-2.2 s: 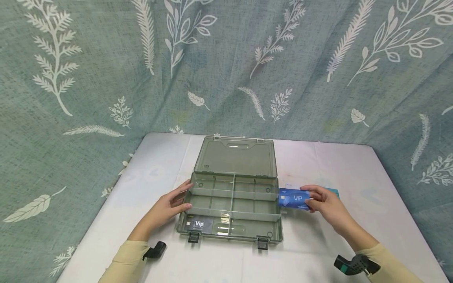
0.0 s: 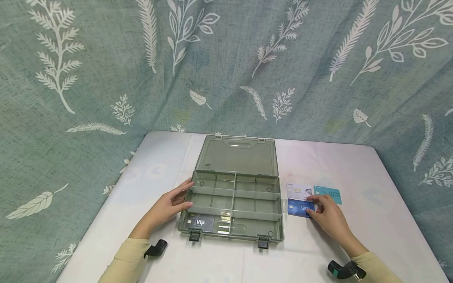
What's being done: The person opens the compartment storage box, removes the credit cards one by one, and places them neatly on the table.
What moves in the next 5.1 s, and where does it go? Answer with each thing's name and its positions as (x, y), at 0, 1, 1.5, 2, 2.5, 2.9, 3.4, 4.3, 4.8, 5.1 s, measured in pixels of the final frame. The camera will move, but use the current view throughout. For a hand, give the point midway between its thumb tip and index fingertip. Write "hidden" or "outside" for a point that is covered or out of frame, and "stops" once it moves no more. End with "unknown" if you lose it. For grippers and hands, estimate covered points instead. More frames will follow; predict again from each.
right hand: (298, 205) (298, 202) (290, 202) (281, 201) (272, 201) (262, 201) (249, 203) (223, 206) (210, 211) (206, 214)

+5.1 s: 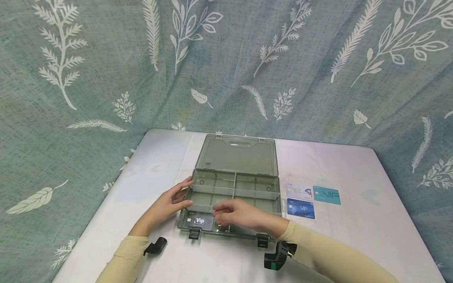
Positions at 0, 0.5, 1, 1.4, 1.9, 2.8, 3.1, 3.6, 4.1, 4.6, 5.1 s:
right hand: (206, 213) (202, 214) (199, 214) (199, 214) (199, 213) (198, 206) (196, 204) (190, 207) (187, 210) (189, 212) (191, 212)

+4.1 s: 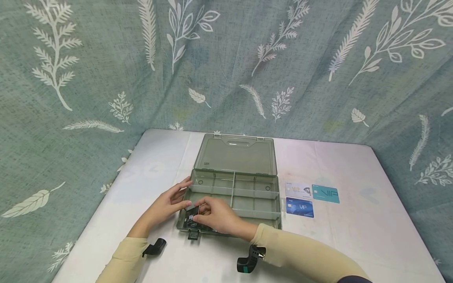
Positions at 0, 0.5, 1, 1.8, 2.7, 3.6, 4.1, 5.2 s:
black VIP card: (193, 218) (193, 217) (195, 217) (201, 217) (216, 216) (235, 213) (246, 210) (270, 206)
right hand: (186, 211) (188, 212) (190, 213) (200, 212) (215, 211) (235, 206) (246, 204) (270, 200)

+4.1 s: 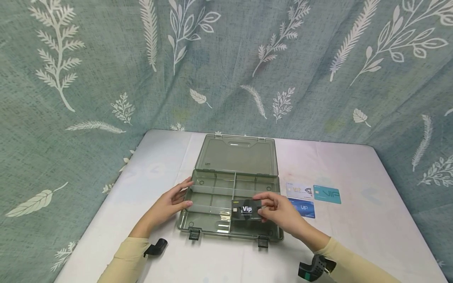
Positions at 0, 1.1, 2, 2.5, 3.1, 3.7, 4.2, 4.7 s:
black VIP card: (247, 210) (270, 207) (297, 204) (313, 204) (328, 208) (330, 211) stops
right hand: (247, 204) (271, 201) (297, 197) (313, 197) (328, 202) (329, 206) stops

